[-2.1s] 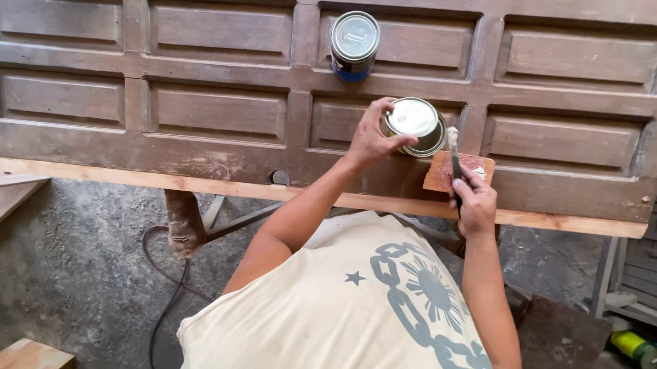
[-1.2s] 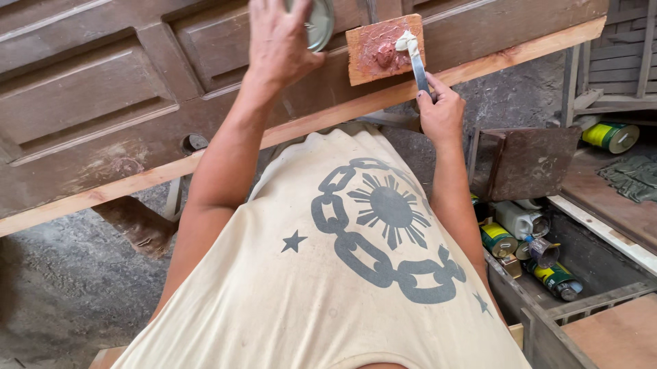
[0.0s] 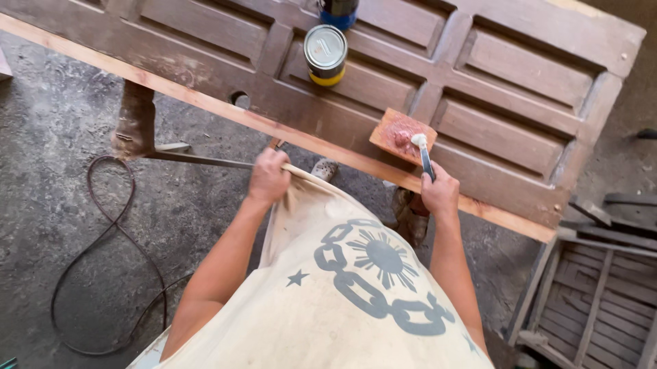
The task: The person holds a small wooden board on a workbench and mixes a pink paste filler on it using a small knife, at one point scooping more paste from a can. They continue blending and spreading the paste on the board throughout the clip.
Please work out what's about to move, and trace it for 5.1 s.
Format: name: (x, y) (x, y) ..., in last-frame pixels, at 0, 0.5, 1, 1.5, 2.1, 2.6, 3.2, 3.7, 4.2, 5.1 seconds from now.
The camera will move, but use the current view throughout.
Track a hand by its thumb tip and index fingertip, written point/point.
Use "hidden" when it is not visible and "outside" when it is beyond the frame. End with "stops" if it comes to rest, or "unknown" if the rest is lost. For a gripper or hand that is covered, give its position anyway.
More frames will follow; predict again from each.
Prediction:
small metal knife: (426, 161) (424, 160) (422, 168) (418, 165) (423, 161) (417, 169) (406, 171) (401, 163) (408, 161) (411, 158)
left hand: (287, 169)/(288, 165) (354, 236)/(370, 222) (262, 301)/(313, 312) (237, 212)/(270, 219) (315, 206)/(317, 199) (364, 158)/(383, 115) (367, 161)/(384, 117) (368, 159)/(385, 114) (375, 159)/(388, 112) (378, 158)/(393, 111)
right hand: (425, 173)/(431, 161) (423, 174)/(428, 162) (418, 178)/(426, 166) (411, 175)/(421, 166) (426, 178)/(427, 166) (415, 187)/(420, 176) (404, 185)/(411, 175) (400, 179)/(406, 169) (406, 176)/(412, 168) (407, 171)/(412, 161)

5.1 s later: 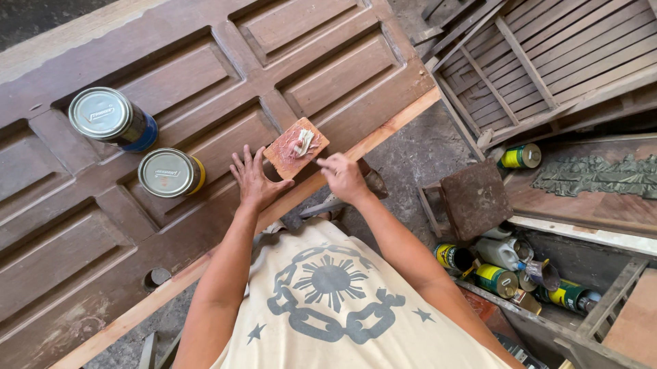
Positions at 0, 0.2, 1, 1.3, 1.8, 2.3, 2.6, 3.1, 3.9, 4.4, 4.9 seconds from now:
left hand: (295, 184)/(262, 144) (296, 185)/(263, 146) (297, 185)/(263, 148) (296, 185)/(262, 148) (298, 186)/(265, 148) (294, 184)/(258, 143) (343, 199)/(329, 154) (350, 207)/(351, 163) (336, 202)/(328, 158) (295, 185)/(258, 149) (298, 185)/(260, 145)

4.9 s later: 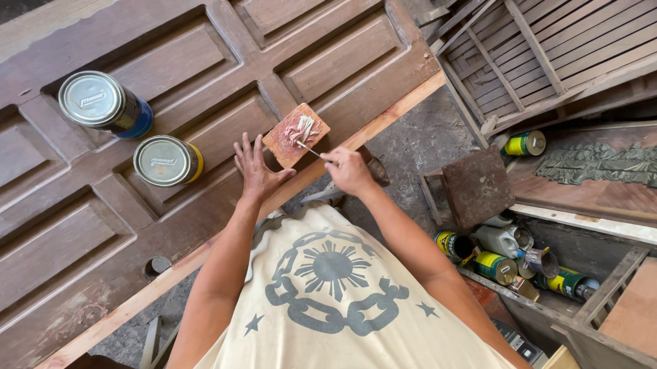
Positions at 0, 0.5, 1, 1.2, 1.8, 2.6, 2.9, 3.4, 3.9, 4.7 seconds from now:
small metal knife: (315, 153) (322, 145) (316, 156) (329, 143) (311, 154) (317, 152) (311, 153) (319, 151) (328, 138) (316, 150)

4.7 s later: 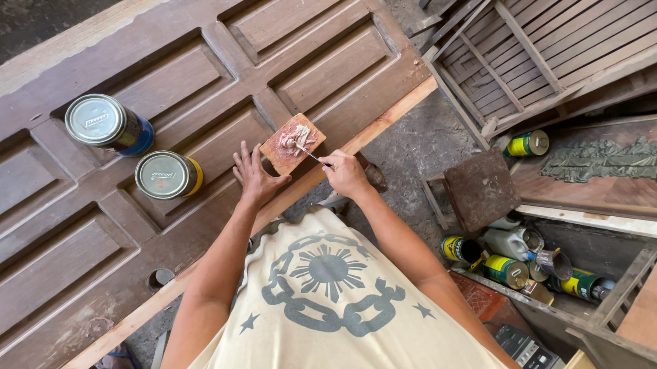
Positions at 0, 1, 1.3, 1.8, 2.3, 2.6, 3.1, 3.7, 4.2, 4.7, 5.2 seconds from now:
small wooden mixing board: (293, 145) (290, 149) (287, 159) (278, 162) (287, 161) (287, 158) (284, 154) (285, 155) (281, 159) (279, 163) (275, 161)
small metal knife: (314, 157) (316, 163) (314, 173) (307, 175) (321, 166) (322, 161) (311, 175) (312, 174) (316, 173) (326, 161) (302, 183)
left hand: (292, 178)/(258, 140) (290, 176)/(260, 138) (287, 190)/(254, 153) (282, 198)/(245, 155) (287, 198)/(250, 151) (288, 195)/(251, 149) (285, 193)/(249, 146) (285, 193)/(247, 147) (282, 197)/(245, 150) (279, 199)/(241, 154) (277, 200)/(238, 154)
right hand: (325, 167)/(321, 159) (327, 173)/(324, 163) (321, 181)/(319, 170) (319, 182)/(315, 172) (325, 182)/(322, 171) (327, 182)/(323, 171) (326, 183)/(322, 171) (328, 180)/(323, 169) (330, 181)/(323, 171) (328, 179)/(324, 169) (316, 194)/(311, 181)

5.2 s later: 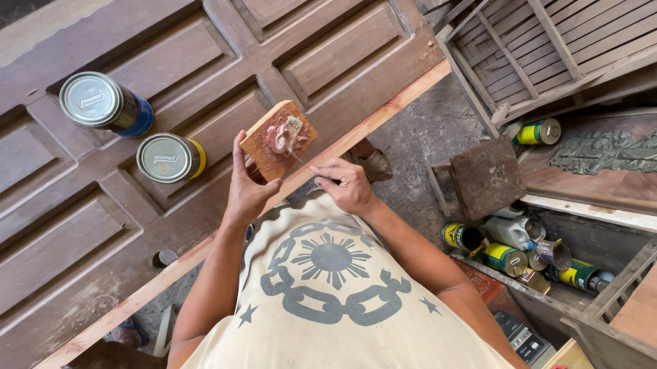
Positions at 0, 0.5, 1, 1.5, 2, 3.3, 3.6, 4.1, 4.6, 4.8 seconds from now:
small wooden mixing board: (278, 141) (274, 140) (283, 144) (287, 139) (287, 138) (290, 138) (289, 138) (289, 138) stops
small metal knife: (306, 165) (309, 165) (331, 146) (321, 152) (317, 162) (325, 152) (328, 153) (323, 158) (322, 162) (340, 147)
left hand: (280, 182)/(240, 132) (278, 180)/(236, 129) (284, 184)/(243, 134) (288, 178)/(248, 128) (288, 178)/(251, 126) (287, 177)/(250, 123) (287, 178)/(248, 125) (287, 177)/(250, 126) (287, 176)/(250, 121) (289, 175)/(252, 120)
right hand: (321, 177)/(315, 164) (324, 171)/(319, 160) (334, 162)/(330, 149) (332, 166)/(327, 152) (334, 172)/(328, 161) (334, 168)/(330, 156) (338, 168)/(334, 160) (337, 167)/(332, 157) (338, 167)/(334, 157) (344, 161)/(339, 148)

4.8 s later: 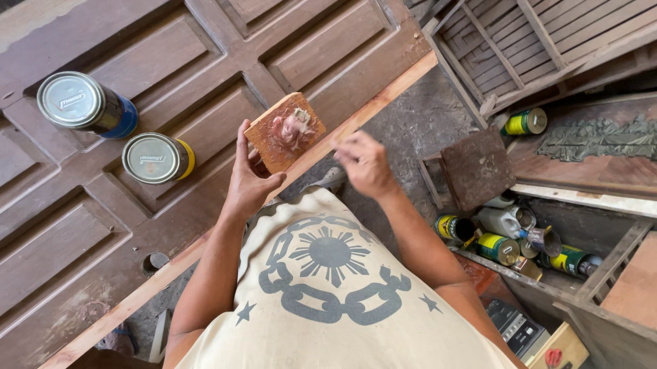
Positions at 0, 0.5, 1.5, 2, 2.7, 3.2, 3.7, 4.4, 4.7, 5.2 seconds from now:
small wooden mixing board: (284, 133) (272, 134) (276, 134) (270, 137) (273, 140) (272, 140) (280, 128) (275, 132) (275, 133) (283, 134)
small metal knife: (333, 144) (307, 159) (311, 151) (307, 159) (300, 161) (314, 150) (333, 136) (329, 142) (324, 142) (314, 135)
left hand: (282, 174)/(242, 120) (273, 175)/(231, 120) (273, 175)/(234, 120) (270, 178)/(230, 124) (274, 178)/(234, 127) (273, 177)/(234, 125) (282, 167)/(240, 113) (275, 176)/(229, 121) (274, 177)/(228, 124) (280, 177)/(235, 125)
right hand: (337, 158)/(332, 145) (326, 163)/(319, 153) (325, 159)/(320, 148) (324, 166)/(316, 156) (320, 163)/(314, 155) (325, 163)/(318, 152) (333, 149)/(329, 137) (349, 151)/(339, 140) (338, 157)/(329, 141) (337, 153)/(324, 138)

